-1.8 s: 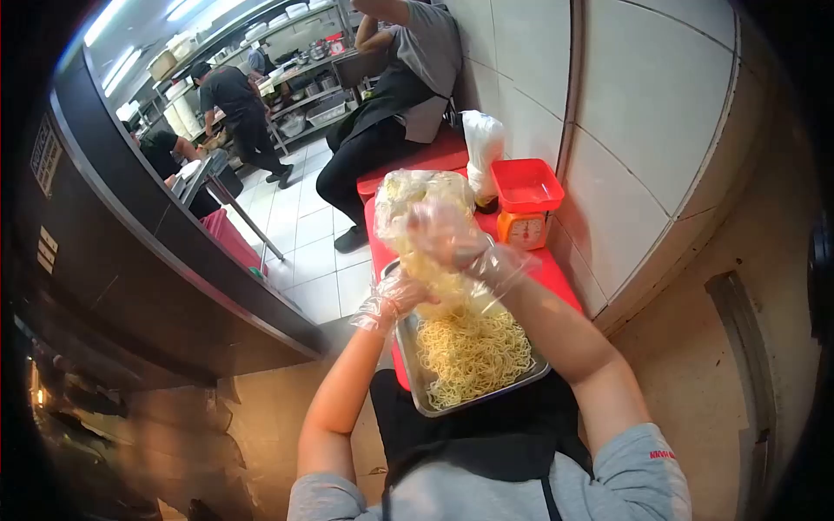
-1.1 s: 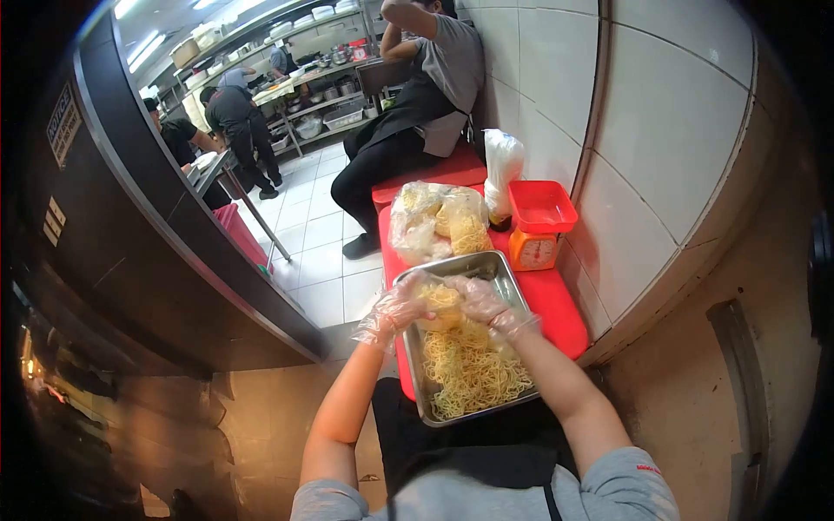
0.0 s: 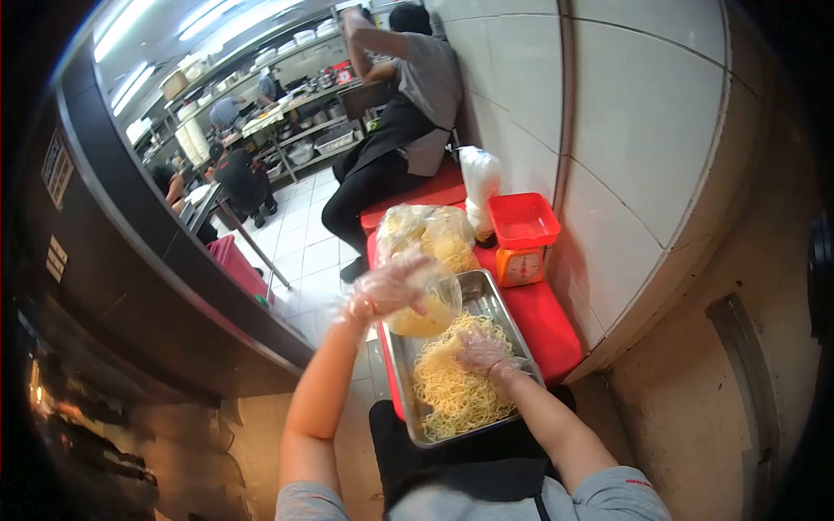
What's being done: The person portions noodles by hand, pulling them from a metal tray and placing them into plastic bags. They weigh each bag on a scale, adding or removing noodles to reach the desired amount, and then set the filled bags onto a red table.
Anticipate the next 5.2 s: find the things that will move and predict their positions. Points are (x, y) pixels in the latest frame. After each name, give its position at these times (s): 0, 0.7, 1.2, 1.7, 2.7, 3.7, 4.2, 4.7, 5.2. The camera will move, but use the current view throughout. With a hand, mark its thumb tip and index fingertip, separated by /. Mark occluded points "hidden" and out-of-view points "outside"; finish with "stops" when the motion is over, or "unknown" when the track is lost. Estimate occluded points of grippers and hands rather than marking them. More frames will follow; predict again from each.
clear plastic bag of noodles: (425, 305) (531, 212) (523, 224) (523, 224) (418, 242) (408, 281) stops
left hand: (417, 296)/(426, 262) (526, 207)/(523, 181) (497, 289)/(493, 265) (411, 386)/(377, 371) (410, 398)/(393, 380) (410, 391)/(398, 377) (404, 383)/(384, 362) stops
right hand: (454, 354)/(462, 331) (458, 354)/(461, 329) (459, 355)/(463, 330) (518, 252)/(538, 207) (427, 230)/(425, 229) (486, 179)/(498, 168) (464, 133)/(454, 119) (395, 286)/(391, 272) (435, 268)/(441, 264)

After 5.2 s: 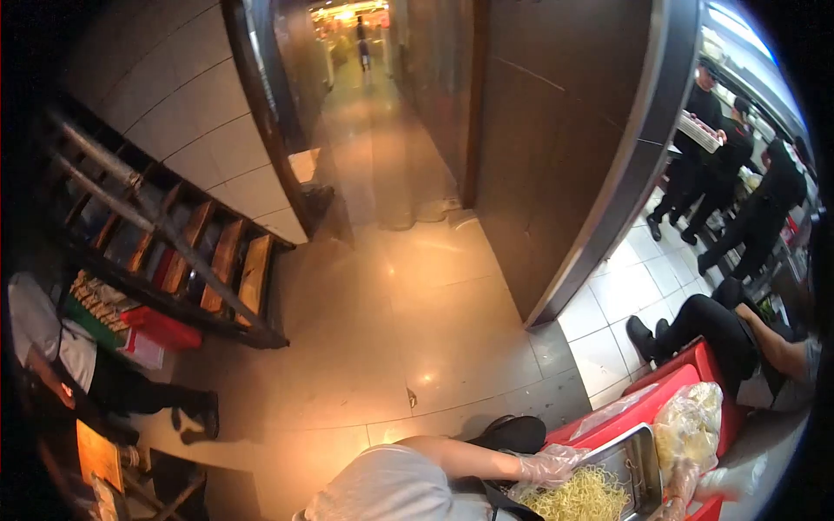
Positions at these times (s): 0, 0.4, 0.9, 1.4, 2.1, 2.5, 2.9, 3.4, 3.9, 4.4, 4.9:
clear plastic bag of noodles: hidden hidden hidden hidden (708, 502) (691, 492) (665, 490) (633, 444) stops
loose yellow noodles: (580, 499) (580, 499) (580, 499) (580, 499) (580, 499) (580, 499) (580, 499) (561, 512) outside outside (560, 510)
left hand: (567, 469)/(586, 446) (567, 467)/(576, 455) (577, 473)/(584, 453) (588, 471)/(608, 435) (688, 474)/(693, 470) (677, 477)/(676, 475) (642, 494)/(649, 489) (608, 459)/(620, 448) (587, 460)/(606, 449) (588, 457)/(606, 446) (593, 459)/(615, 444)
right hand: (674, 469)/(675, 471) (728, 486)/(755, 482) unknown

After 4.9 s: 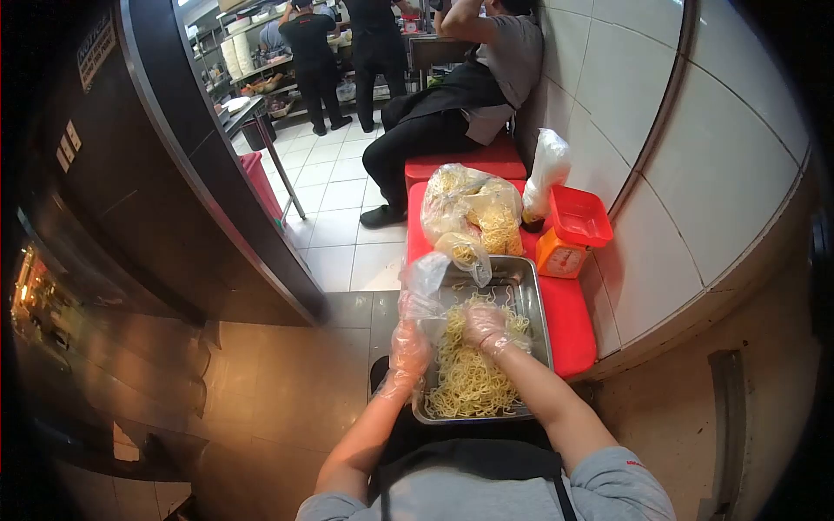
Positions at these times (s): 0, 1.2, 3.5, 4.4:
clear plastic bag of noodles: (424, 284) (480, 291) (451, 304) (455, 315)
left hand: (417, 328)/(410, 303) (473, 327)/(491, 288) (454, 285)/(449, 284) (452, 301)/(453, 290)
right hand: (465, 331)/(472, 315) (484, 283)/(473, 278) (496, 350)/(495, 315) (468, 283)/(461, 257)

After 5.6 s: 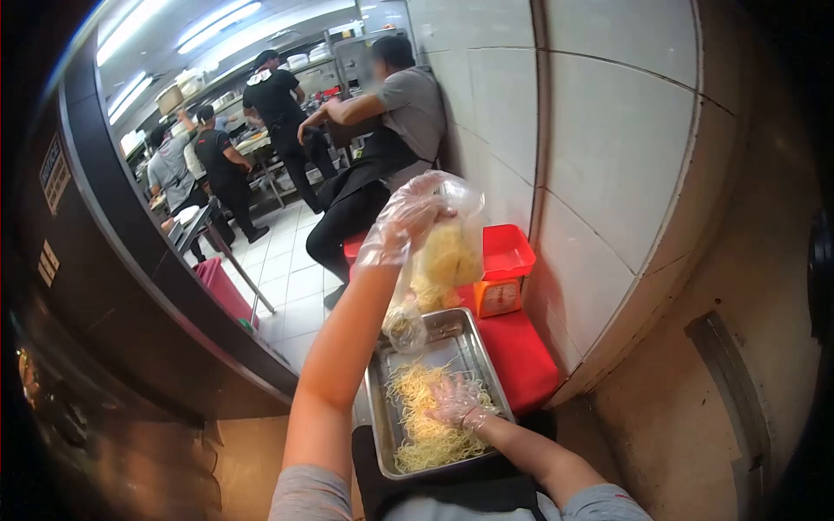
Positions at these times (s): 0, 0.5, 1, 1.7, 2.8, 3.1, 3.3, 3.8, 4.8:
clear plastic bag of noodles: (448, 247) (503, 243) (505, 258) (487, 242) (399, 380) stops
loose yellow noodles: (437, 417) (437, 417) (442, 419) (439, 422) (424, 428) (441, 421) (436, 428) (411, 426) (434, 429)
left hand: (442, 212)/(452, 190) (493, 248)/(488, 219) (472, 304)/(475, 282) (455, 224)/(450, 186) (385, 386)/(384, 344) (374, 387)/(375, 347) (382, 392)/(376, 347) (382, 391)/(377, 345) (377, 382)/(373, 345)
right hand: (424, 413)/(432, 384) (429, 412)/(433, 383) (429, 409)/(435, 383) (437, 380)/(440, 380) (375, 338)/(375, 331) (411, 360)/(414, 352) (427, 396)/(426, 378) (412, 324)/(414, 313) (403, 381)/(395, 361)

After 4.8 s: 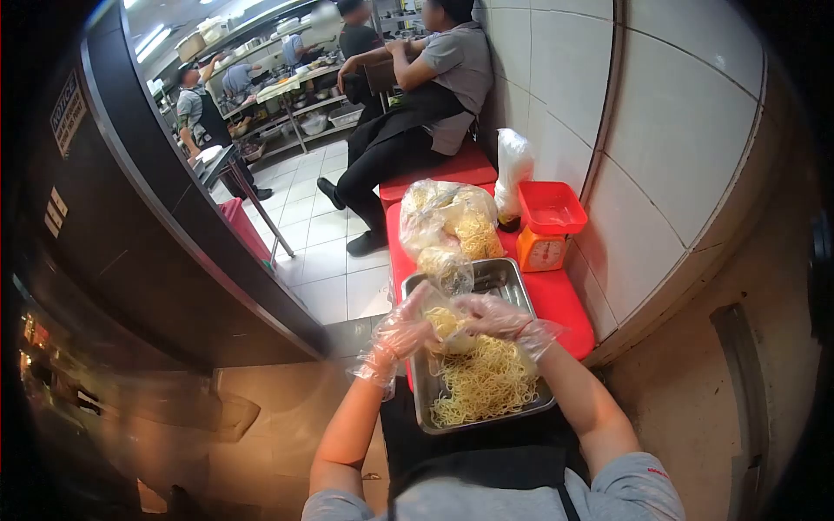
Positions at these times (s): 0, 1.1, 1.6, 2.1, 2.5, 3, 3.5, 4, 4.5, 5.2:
clear plastic bag of noodles: (444, 267) (444, 267) (444, 267) (444, 267) (444, 267) (444, 267) (444, 267) (426, 246) (423, 268) (424, 269)
clear plastic bag of noodles: (446, 326) (462, 304) (566, 184) (557, 209) (557, 209) (557, 209) (544, 176) (465, 217) (455, 230) (451, 237)
left hand: (430, 326)/(427, 286) (455, 293)/(461, 257) (567, 161)/(564, 135) (554, 236)/(555, 200) (493, 279)/(491, 251) (431, 363)/(407, 345) (455, 313)/(453, 283) (415, 262)/(413, 232) (402, 274)/(413, 270) (420, 284)/(430, 276)
right hand: (457, 327)/(449, 305) (478, 346)/(483, 320) (478, 345)/(479, 322) (479, 345)/(481, 319) (477, 342)/(479, 317) (564, 211)/(589, 186) (551, 138)/(552, 134) (475, 196)/(476, 191) (449, 200)/(452, 201) (452, 246)/(449, 230)

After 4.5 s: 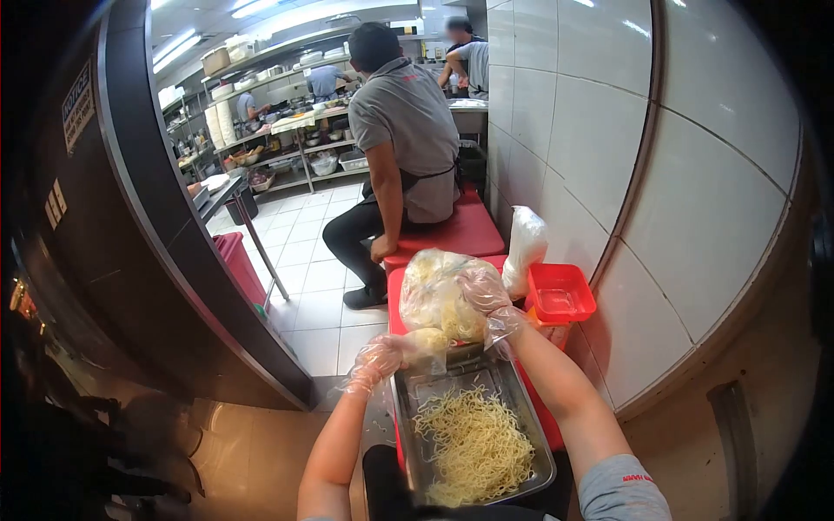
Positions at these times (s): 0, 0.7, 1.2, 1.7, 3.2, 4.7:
clear plastic bag of noodles: (460, 313) (455, 319) (453, 331) (453, 331) (453, 331) hidden
rectangular metal tray: (469, 427) (469, 427) (468, 427) (468, 430) (467, 429) (461, 444)
loose yellow noodles: (474, 445) (474, 445) (474, 445) (465, 458) stops
left hand: (401, 353)/(412, 350) (419, 366)/(430, 358) (406, 414)/(406, 394) (409, 420)/(387, 395) (409, 422)/(387, 397) (417, 379)/(418, 368)
right hand: (457, 282)/(461, 282) (456, 330)/(453, 311) (472, 378)/(469, 366) (485, 473)/(477, 427) (523, 241)/(537, 220) (524, 350)/(536, 324)

